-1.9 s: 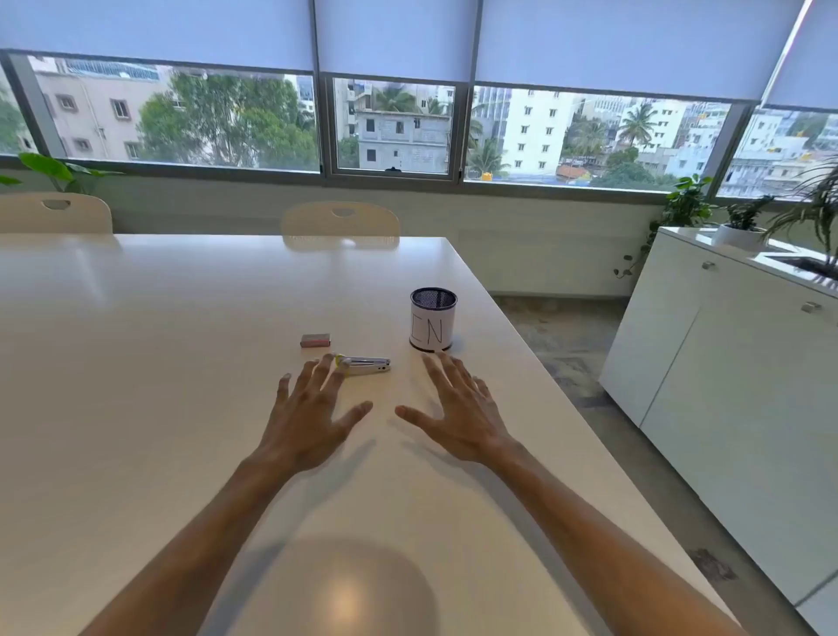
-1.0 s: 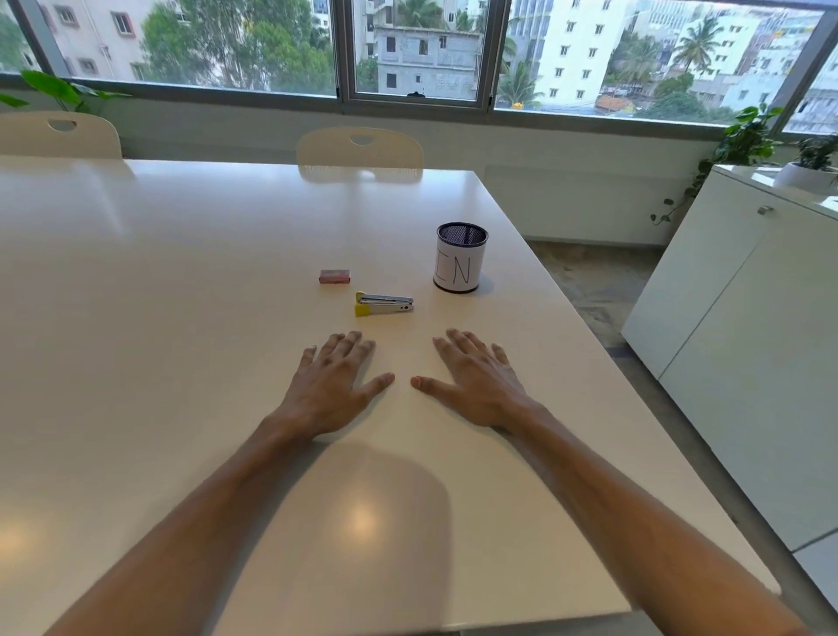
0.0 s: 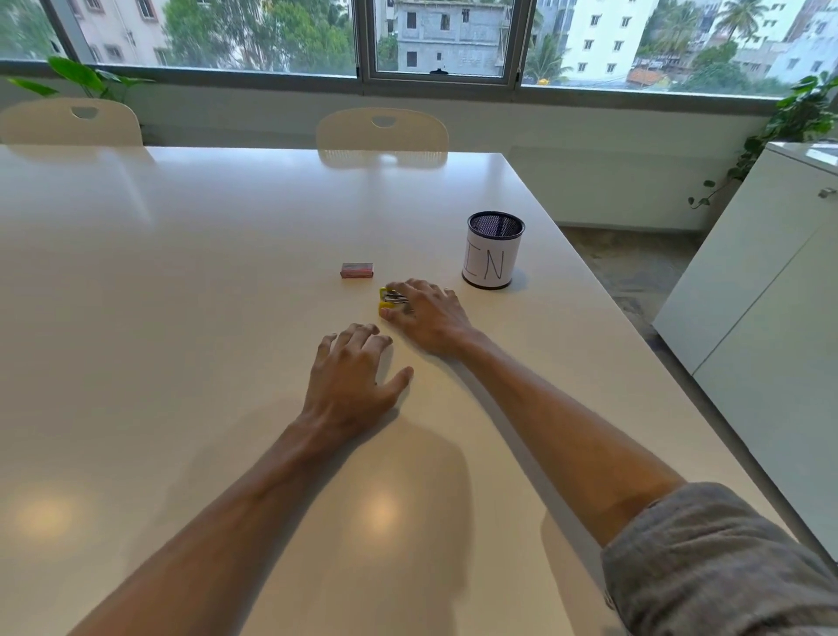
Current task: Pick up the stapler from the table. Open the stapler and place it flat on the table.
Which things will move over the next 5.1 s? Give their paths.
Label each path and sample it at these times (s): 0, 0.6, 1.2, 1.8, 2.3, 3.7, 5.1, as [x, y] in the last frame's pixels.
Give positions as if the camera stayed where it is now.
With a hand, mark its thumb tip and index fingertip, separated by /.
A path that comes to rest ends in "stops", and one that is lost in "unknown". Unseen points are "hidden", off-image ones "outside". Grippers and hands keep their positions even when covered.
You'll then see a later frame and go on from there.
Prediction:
yellow and silver stapler: [395, 299] [421, 300] [453, 309] [467, 322] [472, 322] [442, 329] [430, 346]
left hand: [410, 369]/[385, 341] [410, 368]/[384, 345] [409, 371]/[382, 346] [410, 371]/[384, 347] [410, 370]/[383, 348] [432, 339]/[434, 327] [427, 353]/[437, 333]
right hand: [382, 307]/[389, 284] [416, 277]/[401, 287] [466, 268]/[409, 284] [477, 277]/[421, 290] [475, 278]/[429, 287] [456, 296]/[412, 300] [427, 339]/[432, 324]

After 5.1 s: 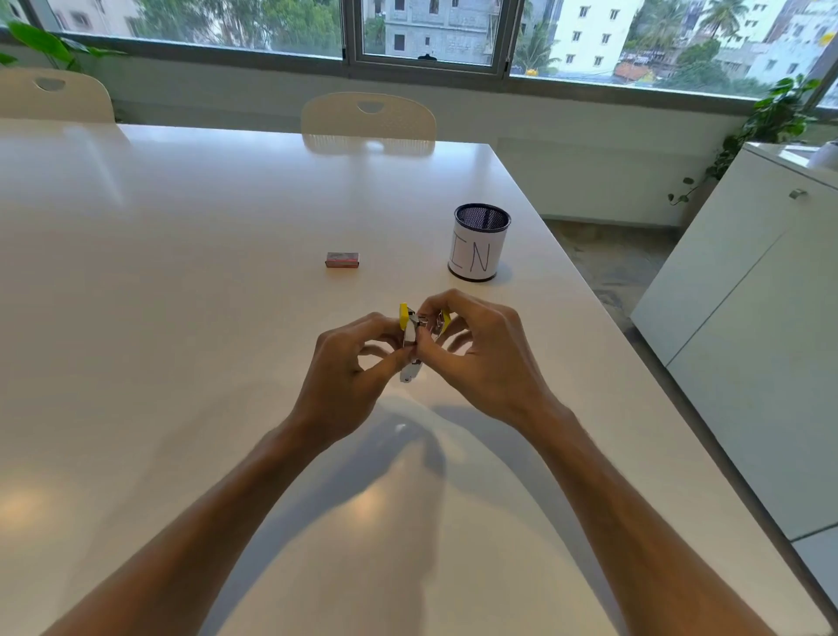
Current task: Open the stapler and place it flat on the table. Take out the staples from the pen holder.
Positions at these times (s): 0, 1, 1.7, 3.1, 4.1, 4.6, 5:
yellow and silver stapler: [415, 338] [406, 344] [399, 381] stops
left hand: [412, 345]/[422, 326] [394, 342]/[395, 331] [370, 390]/[364, 377] [426, 380]/[429, 377] [426, 385]/[424, 382] [429, 387]/[422, 369] [428, 390]/[421, 356]
right hand: [413, 331]/[418, 316] [436, 346]/[434, 329] [453, 383]/[449, 377] [426, 367]/[424, 362] [468, 392]/[463, 382] [441, 387]/[424, 377] [442, 380]/[427, 375]

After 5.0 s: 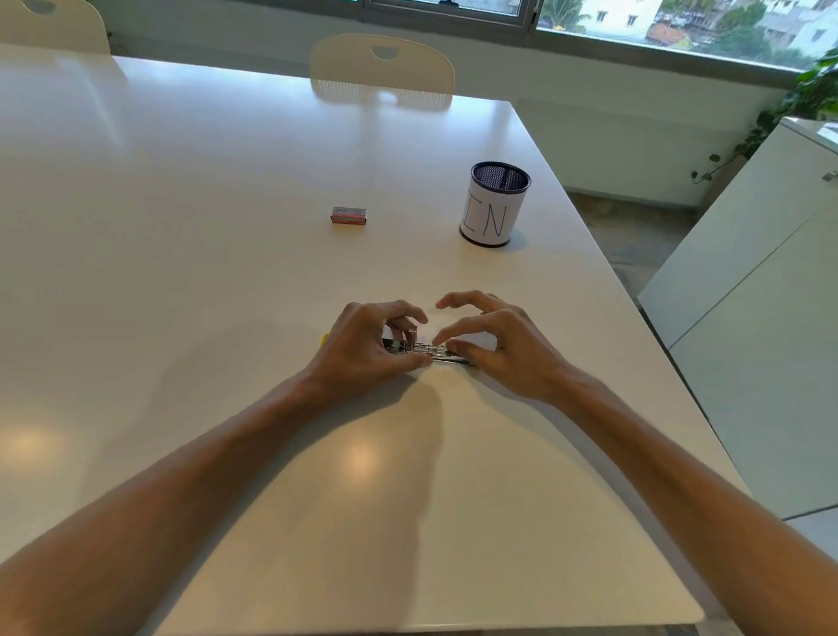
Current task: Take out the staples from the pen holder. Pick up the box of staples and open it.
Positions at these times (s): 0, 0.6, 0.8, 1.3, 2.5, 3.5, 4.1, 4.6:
yellow and silver stapler: [409, 349] [414, 359] [414, 363] [413, 360] [402, 339] [401, 334] [400, 331] [406, 341]
small red and grey staple box: [348, 215] [348, 215] [348, 215] [348, 215] [348, 215] [348, 215] [350, 211] [363, 233]
short strip of metal staples: hidden hidden [423, 366] [426, 323] hidden hidden hidden hidden
left hand: [433, 355]/[428, 321] [434, 367]/[434, 313] [435, 371]/[434, 316] [432, 369]/[436, 301] [421, 343]/[416, 301] [427, 338]/[411, 296] [409, 323]/[409, 296] [326, 251]/[326, 236]
right hand: [448, 346]/[433, 340] [430, 362]/[411, 356] [423, 367]/[412, 362] [428, 323]/[421, 321] [510, 165]/[509, 162] [365, 240]/[382, 215] [356, 222]/[364, 211] [377, 249]/[380, 224]

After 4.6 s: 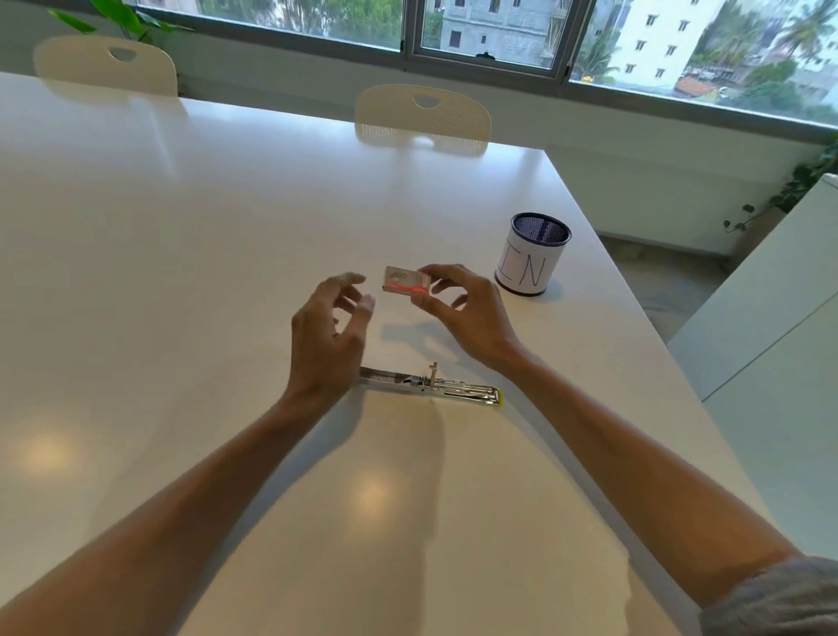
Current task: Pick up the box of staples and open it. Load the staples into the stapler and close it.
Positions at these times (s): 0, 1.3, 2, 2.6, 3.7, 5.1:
small red and grey staple box: [406, 281] [481, 390] [477, 388] [484, 393] [487, 423] [489, 385]
short strip of metal staples: hidden hidden hidden [507, 385] [535, 393] hidden
left hand: [369, 298]/[369, 281] [447, 378]/[473, 359] [446, 378]/[464, 361] [458, 386]/[472, 369] [453, 405]/[479, 399] [470, 409]/[470, 364]
right hand: [416, 295]/[420, 270] [481, 397]/[486, 358] [516, 384]/[501, 368] [507, 385]/[510, 382] [539, 399]/[534, 395] [523, 379]/[514, 378]

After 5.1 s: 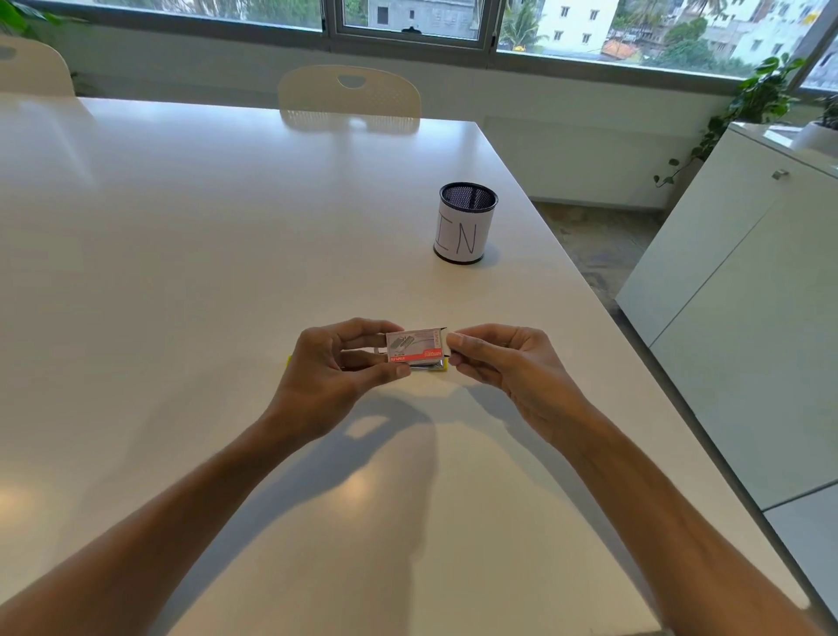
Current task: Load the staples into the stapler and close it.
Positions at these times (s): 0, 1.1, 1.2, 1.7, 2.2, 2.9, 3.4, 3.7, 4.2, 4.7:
yellow and silver stapler: [386, 363] [386, 363] [386, 363] [367, 352] [366, 351] [371, 360] [379, 368] [391, 381] stops
small red and grey staple box: [415, 346] [392, 293] [384, 290] [346, 260] [339, 252] stops
short strip of metal staples: hidden hidden hidden hidden hidden hidden [438, 342] [411, 368] [409, 378] hidden
left hand: [407, 374]/[404, 332] [389, 350]/[354, 289] [398, 363]/[366, 302] [386, 367]/[381, 358] [386, 362]/[383, 357] [386, 369]/[381, 362] [391, 375]/[385, 367] [406, 388]/[404, 378] stops
right hand: [455, 339]/[447, 340] [409, 303]/[412, 283] [396, 299]/[402, 282] [354, 266]/[361, 250] [350, 252]/[363, 237] [440, 311]/[434, 306] [443, 349]/[435, 339] [415, 377]/[411, 364] [413, 382]/[405, 369] [413, 384]/[405, 372]

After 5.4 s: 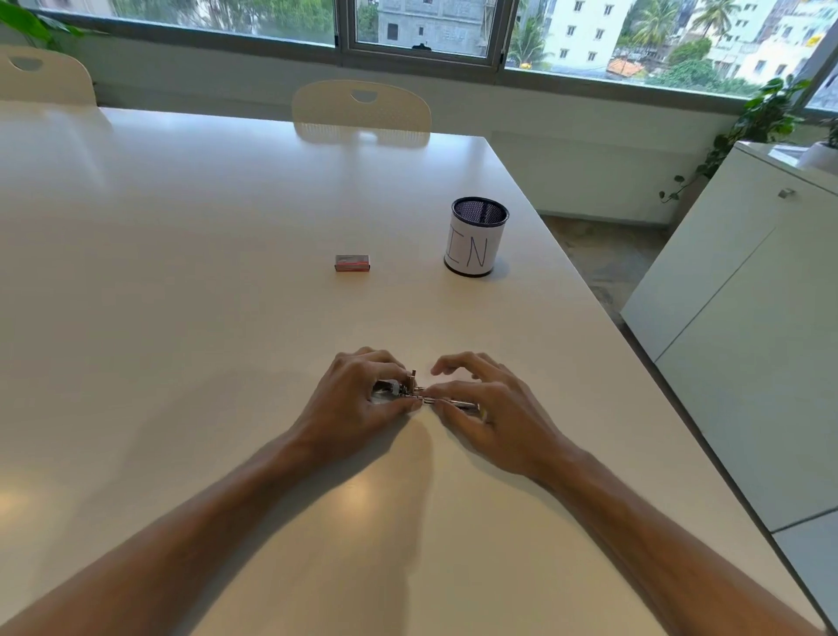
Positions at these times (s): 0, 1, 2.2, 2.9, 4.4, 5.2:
yellow and silver stapler: [407, 395] [424, 399] [408, 395] [424, 367] [435, 341] [409, 309]
left hand: [420, 402]/[418, 394] [432, 390]/[442, 387] [364, 401]/[356, 389] [410, 367]/[420, 354] [422, 399]/[408, 358] [406, 386]/[372, 331]
right hand: [436, 402]/[420, 393] [469, 404]/[452, 391] [461, 410]/[464, 402] [446, 370]/[454, 363] [427, 347]/[430, 314] [399, 316]/[398, 277]

